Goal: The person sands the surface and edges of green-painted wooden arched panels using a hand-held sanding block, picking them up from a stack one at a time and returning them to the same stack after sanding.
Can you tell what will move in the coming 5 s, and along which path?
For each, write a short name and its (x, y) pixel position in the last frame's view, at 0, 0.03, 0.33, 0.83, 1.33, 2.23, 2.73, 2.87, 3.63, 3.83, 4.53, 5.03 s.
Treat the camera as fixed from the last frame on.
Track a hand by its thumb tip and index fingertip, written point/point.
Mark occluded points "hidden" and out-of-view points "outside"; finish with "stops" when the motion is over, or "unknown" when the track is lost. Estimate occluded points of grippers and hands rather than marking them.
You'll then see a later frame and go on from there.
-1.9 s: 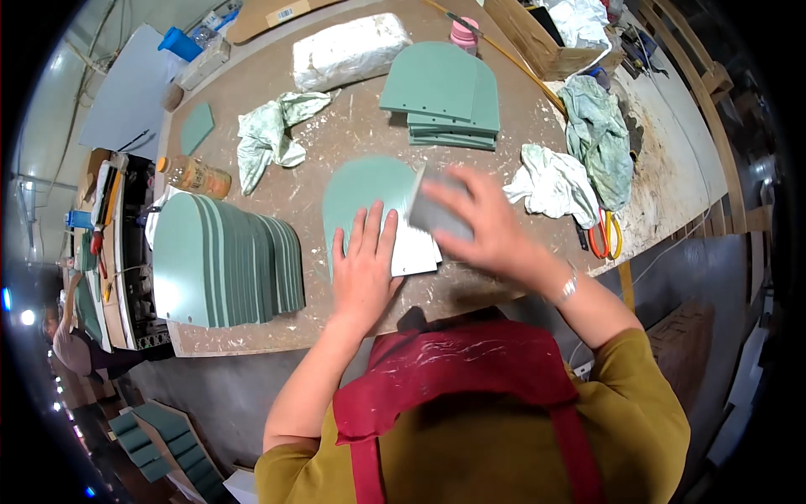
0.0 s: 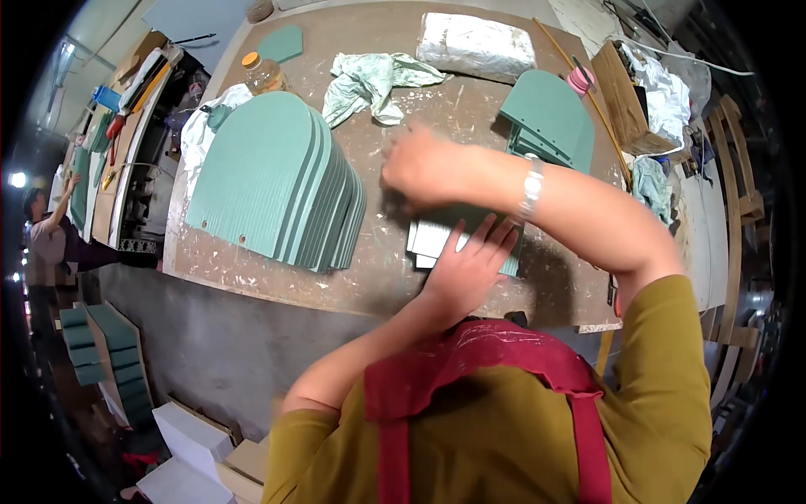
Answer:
gray sanding block: (395, 195) (388, 223) (387, 212) (406, 166) (551, 227) (538, 242) (538, 242) (538, 242) (538, 242) (538, 242) (533, 241) (518, 256)
red and yellow scissors: (613, 290) (613, 290) (613, 290) (613, 290) (613, 290) (601, 288) (662, 311) (683, 236) (676, 133) stops
green arched wooden panel: (466, 220) (459, 218) (465, 219) (468, 214) (468, 207) (456, 204) (439, 198) (446, 191) (533, 108) (536, 111) (567, 117) (567, 117)
green arched wooden panel: hidden hidden hidden hidden hidden hidden hidden (480, 221) (480, 221) (480, 221) (457, 208) (447, 201)
left hand: (499, 280)/(508, 231) (497, 278)/(504, 230) (499, 277)/(506, 230) (501, 273)/(508, 231) (418, 222)/(383, 225) (400, 212)/(377, 209) (383, 190)/(377, 193) (380, 179)/(379, 189) (493, 86)/(482, 91) (510, 100)/(490, 98) (497, 270)/(510, 230) (468, 269)/(473, 202)
right hand: (406, 224)/(404, 208) (405, 233)/(403, 217) (399, 226)/(395, 206) (415, 186)/(408, 165) (552, 221)/(549, 201) (616, 304)/(630, 292) (674, 321)/(677, 292) (690, 254)/(693, 231) (630, 144)/(628, 129) (597, 159)/(590, 152) (529, 270)/(547, 220) (512, 290)/(522, 241)

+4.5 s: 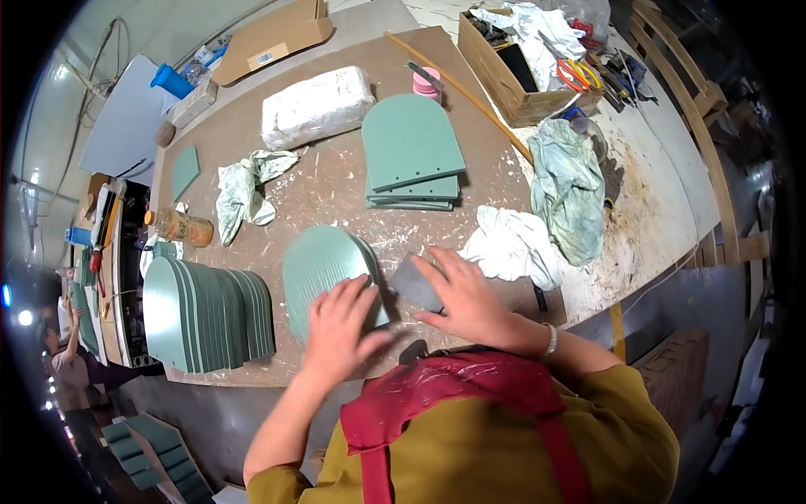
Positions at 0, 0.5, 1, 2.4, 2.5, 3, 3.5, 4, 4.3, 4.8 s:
gray sanding block: (418, 283) (395, 308) (369, 231) (289, 279) (297, 306) (274, 274) (291, 311) (279, 185) (367, 214) (399, 244)
green arched wooden panel: (327, 282) (330, 273) hidden (342, 292) (337, 259) (344, 280) (347, 251) (343, 270) (340, 272) (294, 258)
left hand: (378, 328)/(374, 290) (367, 328)/(342, 271) unknown
right hand: (421, 313)/(419, 261) (400, 341)/(383, 299) (363, 257)/(367, 216) (303, 298)/(283, 280) (310, 321)/(284, 308) (290, 290)/(266, 277) (304, 327)/(283, 318) (286, 213)/(265, 186) (361, 242)/(358, 193) (394, 253)/(395, 222)

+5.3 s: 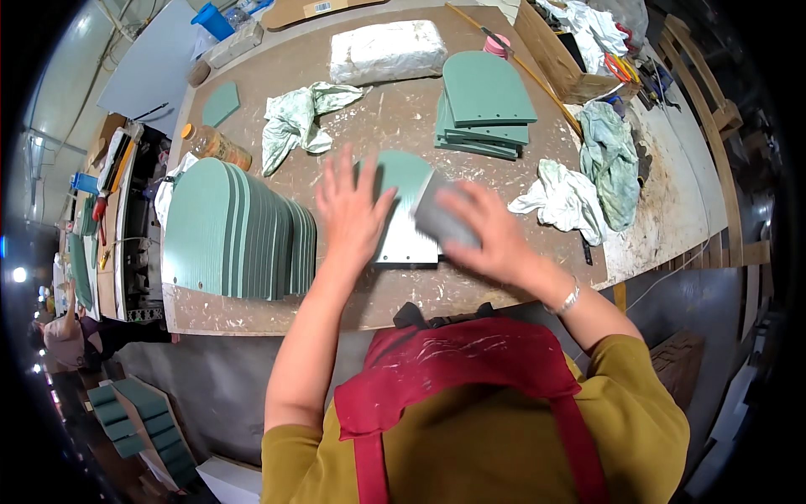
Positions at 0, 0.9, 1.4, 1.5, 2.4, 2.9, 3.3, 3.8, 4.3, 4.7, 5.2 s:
gray sanding block: (445, 213) (425, 136) (355, 164) (347, 164) (347, 246) (349, 151) (371, 203) (475, 157) (519, 233) (530, 255) (447, 191)
green arched wooden panel: (393, 209) (409, 208) (394, 211) (401, 211) (409, 186) (406, 209) (401, 213) (399, 207) (436, 120) (483, 86) (483, 86)
left hand: (385, 193)/(370, 161) (397, 190)/(387, 157) (445, 268)/(439, 222) (451, 271)/(448, 224) (458, 269)/(451, 225) (450, 270)/(450, 229) (449, 273)/(450, 232) (370, 221)/(339, 205) (382, 110)/(371, 130) (409, 93)/(400, 88) (398, 148)/(386, 157)
right hand: (448, 244)/(442, 194) (423, 160)/(426, 128) (368, 185)/(356, 159) (356, 184)/(346, 159) (356, 232)/(338, 217) (370, 168)/(338, 153) (398, 215)/(363, 209) (471, 179)/(471, 137) (516, 251)/(518, 217) (527, 271)/(529, 242) (439, 210)/(441, 169)

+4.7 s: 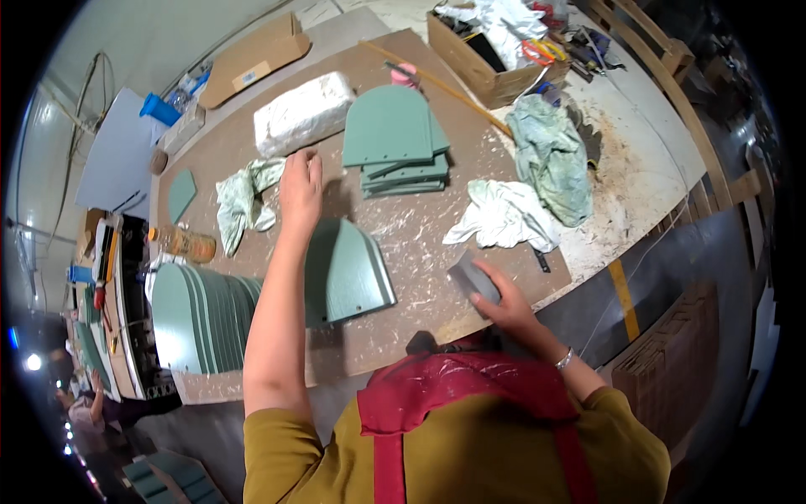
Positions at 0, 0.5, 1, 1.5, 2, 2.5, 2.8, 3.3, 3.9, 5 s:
gray sanding block: (475, 281) (374, 244) (389, 291) (387, 236) (310, 215) (281, 253) (283, 279) (273, 251) (416, 239) (381, 254)
left hand: (319, 158)/(314, 154) (325, 213)/(320, 222) (324, 211)/(321, 224) (368, 288)/(358, 258) (392, 307)/(378, 271) (393, 303)/(377, 272) (396, 303)/(379, 273) (399, 303)/(381, 272) (374, 311)/(374, 286) (332, 255)/(308, 232)
right hand: (472, 299)/(473, 267) (373, 263)/(362, 225) (391, 312)/(375, 276) (384, 252)/(383, 215) (312, 226)/(311, 208) (295, 267)/(282, 253) (303, 288)/(287, 281) (293, 269)/(275, 260) (416, 243)/(408, 214) (385, 276)/(374, 242)

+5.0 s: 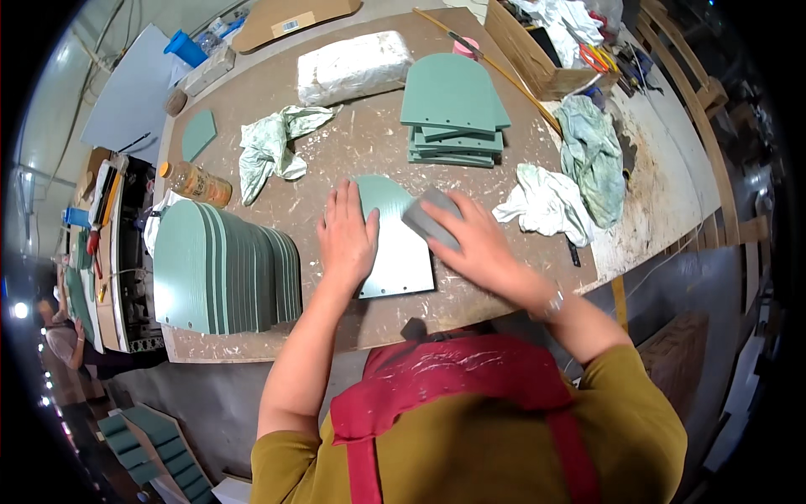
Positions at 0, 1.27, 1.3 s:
gray sanding block: (432, 219) (326, 193) (323, 204)
left hand: (373, 213)/(350, 184) (431, 288)/(431, 252) (431, 288)/(430, 252)
right hand: (432, 242)/(427, 205) (333, 214)/(328, 198) (333, 221)/(325, 205)

